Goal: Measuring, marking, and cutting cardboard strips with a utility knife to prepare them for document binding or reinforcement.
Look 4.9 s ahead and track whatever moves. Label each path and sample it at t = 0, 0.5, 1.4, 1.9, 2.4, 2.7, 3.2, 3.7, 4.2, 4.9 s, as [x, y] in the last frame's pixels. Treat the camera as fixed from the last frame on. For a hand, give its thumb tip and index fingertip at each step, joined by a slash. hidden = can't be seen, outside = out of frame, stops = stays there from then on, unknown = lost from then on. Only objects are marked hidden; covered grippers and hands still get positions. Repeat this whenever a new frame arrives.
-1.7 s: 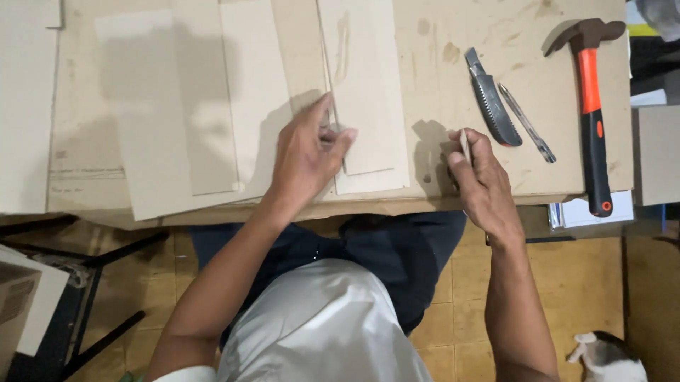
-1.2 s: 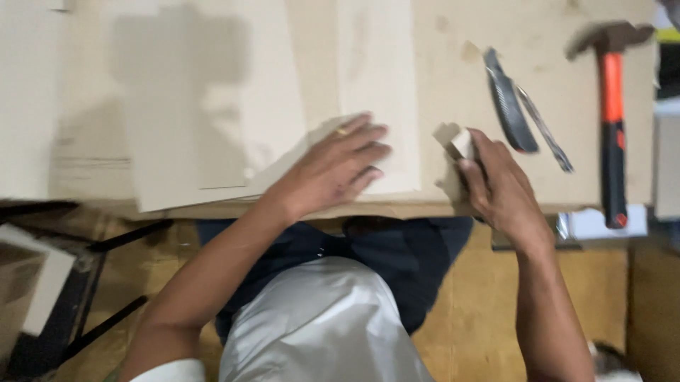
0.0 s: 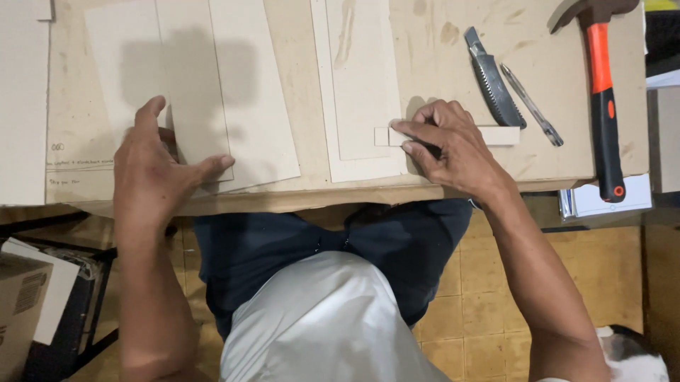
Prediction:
long plain cardboard strip: [193, 76] [272, 74] [342, 73] stops
left hand: [231, 160]/[156, 99] [277, 139]/[262, 101] [355, 156]/[340, 114] [365, 147]/[339, 101] [366, 170]/[347, 132] [367, 172]/[347, 137] [367, 173]/[346, 141] [367, 173]/[346, 142] [363, 157]/[350, 147] [358, 152]/[368, 135]

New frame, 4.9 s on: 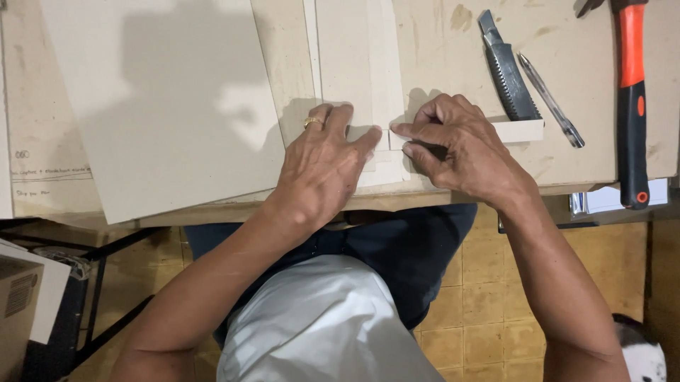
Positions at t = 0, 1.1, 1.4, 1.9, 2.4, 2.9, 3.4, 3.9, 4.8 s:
long plain cardboard strip: [345, 67] [346, 62] [345, 47] [343, 51] stops
small narrow cardboard gauge strip: [459, 135] [497, 60] outside outside stops
left hand: [358, 154]/[369, 135] [348, 133]/[367, 73] [353, 135]/[368, 39] [356, 134]/[368, 44] [359, 161]/[374, 38] [360, 157]/[373, 45] stops
right hand: [405, 154]/[392, 130] [447, 70]/[441, 43] outside outside outside stops

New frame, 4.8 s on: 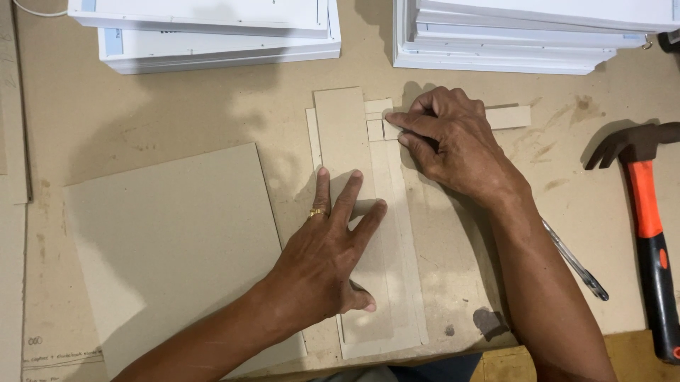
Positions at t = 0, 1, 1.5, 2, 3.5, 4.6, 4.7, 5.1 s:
long plain cardboard strip: [353, 213] [352, 215] [353, 214] [352, 213] [354, 224] stops
small narrow cardboard gauge strip: [449, 123] [449, 124] [450, 124] [450, 124] [475, 302] stops
left hand: [372, 312]/[382, 205] [372, 313]/[381, 207] [371, 311]/[381, 207] [371, 311]/[382, 207] [387, 300]/[369, 203] [392, 277]/[371, 202] stops
right hand: [405, 141]/[388, 119] [406, 143]/[386, 122] [405, 143]/[387, 121] [405, 143]/[388, 120] [430, 311]/[407, 290] stops

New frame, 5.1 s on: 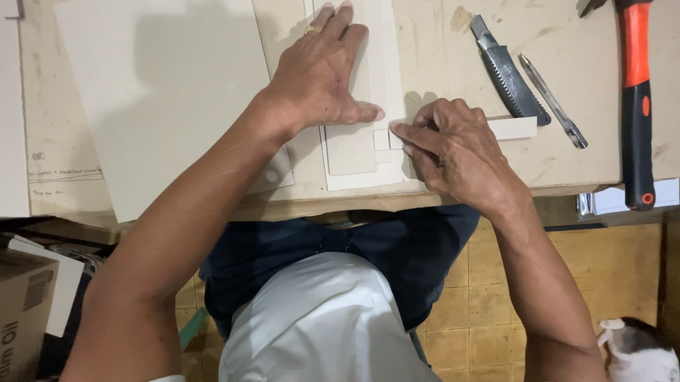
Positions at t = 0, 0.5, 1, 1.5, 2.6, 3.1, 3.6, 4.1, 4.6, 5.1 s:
long plain cardboard strip: [345, 67] [346, 69] [346, 69] [345, 68] [345, 70] [347, 68] [341, 57] [340, 54] [340, 54] [341, 62]
small narrow cardboard gauge strip: [455, 134] [456, 133] [456, 134] [456, 133] [456, 134] [456, 133] outside outside outside outside
left hand: [380, 121]/[360, 46] [380, 123]/[360, 43] [379, 122]/[360, 45] [367, 150]/[362, 42] [371, 151]/[359, 51] [372, 149]/[361, 46] [359, 136]/[357, 26] [359, 132]/[353, 30] [357, 136]/[364, 32] [363, 154]/[372, 30]
right hand: [414, 149]/[392, 128] [415, 149]/[392, 128] [414, 148]/[391, 128] [413, 150]/[393, 128] [412, 147]/[392, 129] [414, 148]/[393, 129] [419, 19]/outside outside outside outside

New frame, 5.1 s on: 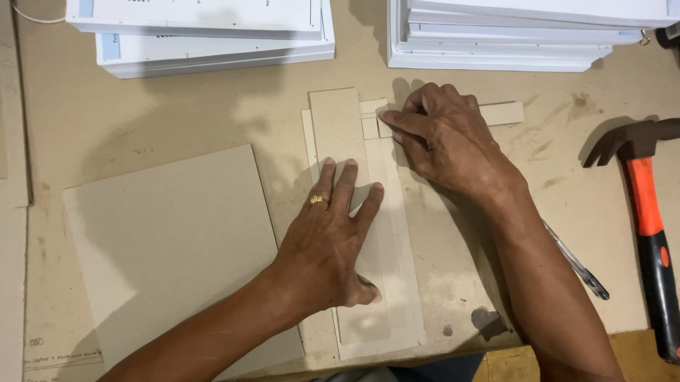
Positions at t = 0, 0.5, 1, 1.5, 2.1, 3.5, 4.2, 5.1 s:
long plain cardboard strip: [348, 212] [349, 213] [349, 213] [350, 213] [349, 214] [349, 224] stops
small narrow cardboard gauge strip: [443, 120] [442, 121] [443, 119] [442, 120] [442, 121] [471, 277] [469, 294] [468, 289]
left hand: [375, 301]/[378, 188] [376, 304]/[378, 189] [376, 302]/[365, 181] [376, 303]/[367, 182] [375, 303]/[365, 182] [374, 297]/[373, 186] [372, 294]/[373, 186] [371, 296]/[367, 200]
right hand: [402, 134]/[382, 116] [402, 137]/[382, 117] [401, 137]/[381, 118] [400, 138]/[381, 118] [400, 137]/[381, 119] [412, 312]/[405, 285] [430, 318]/[404, 299] [428, 314]/[402, 297]

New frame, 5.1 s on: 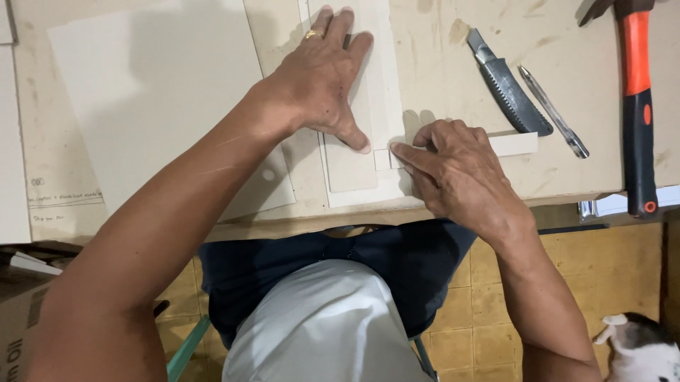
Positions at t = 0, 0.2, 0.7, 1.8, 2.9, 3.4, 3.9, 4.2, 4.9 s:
small narrow cardboard gauge strip: [457, 151] [456, 151] [456, 152] [575, 52] [570, 43] stops
black utility knife: [508, 84] [508, 84] [508, 84] [508, 84] [431, 112] [374, 7] [366, 0] outside [382, 199]
left hand: [362, 156]/[360, 58] [362, 156]/[363, 52] [361, 157]/[361, 55] [360, 151]/[352, 15] [354, 144]/[351, 26] [348, 139]/[348, 21] [349, 140]/[350, 20] [349, 142]/[350, 20] [358, 151]/[353, 13]
right hand: [417, 170]/[392, 149] [421, 171]/[390, 148] [417, 175]/[392, 149] [540, 37]/[543, 6] [427, 124]/[437, 100] [373, 19]/outside [366, 13]/outside [359, 4]/outside [378, 221]/[389, 179]

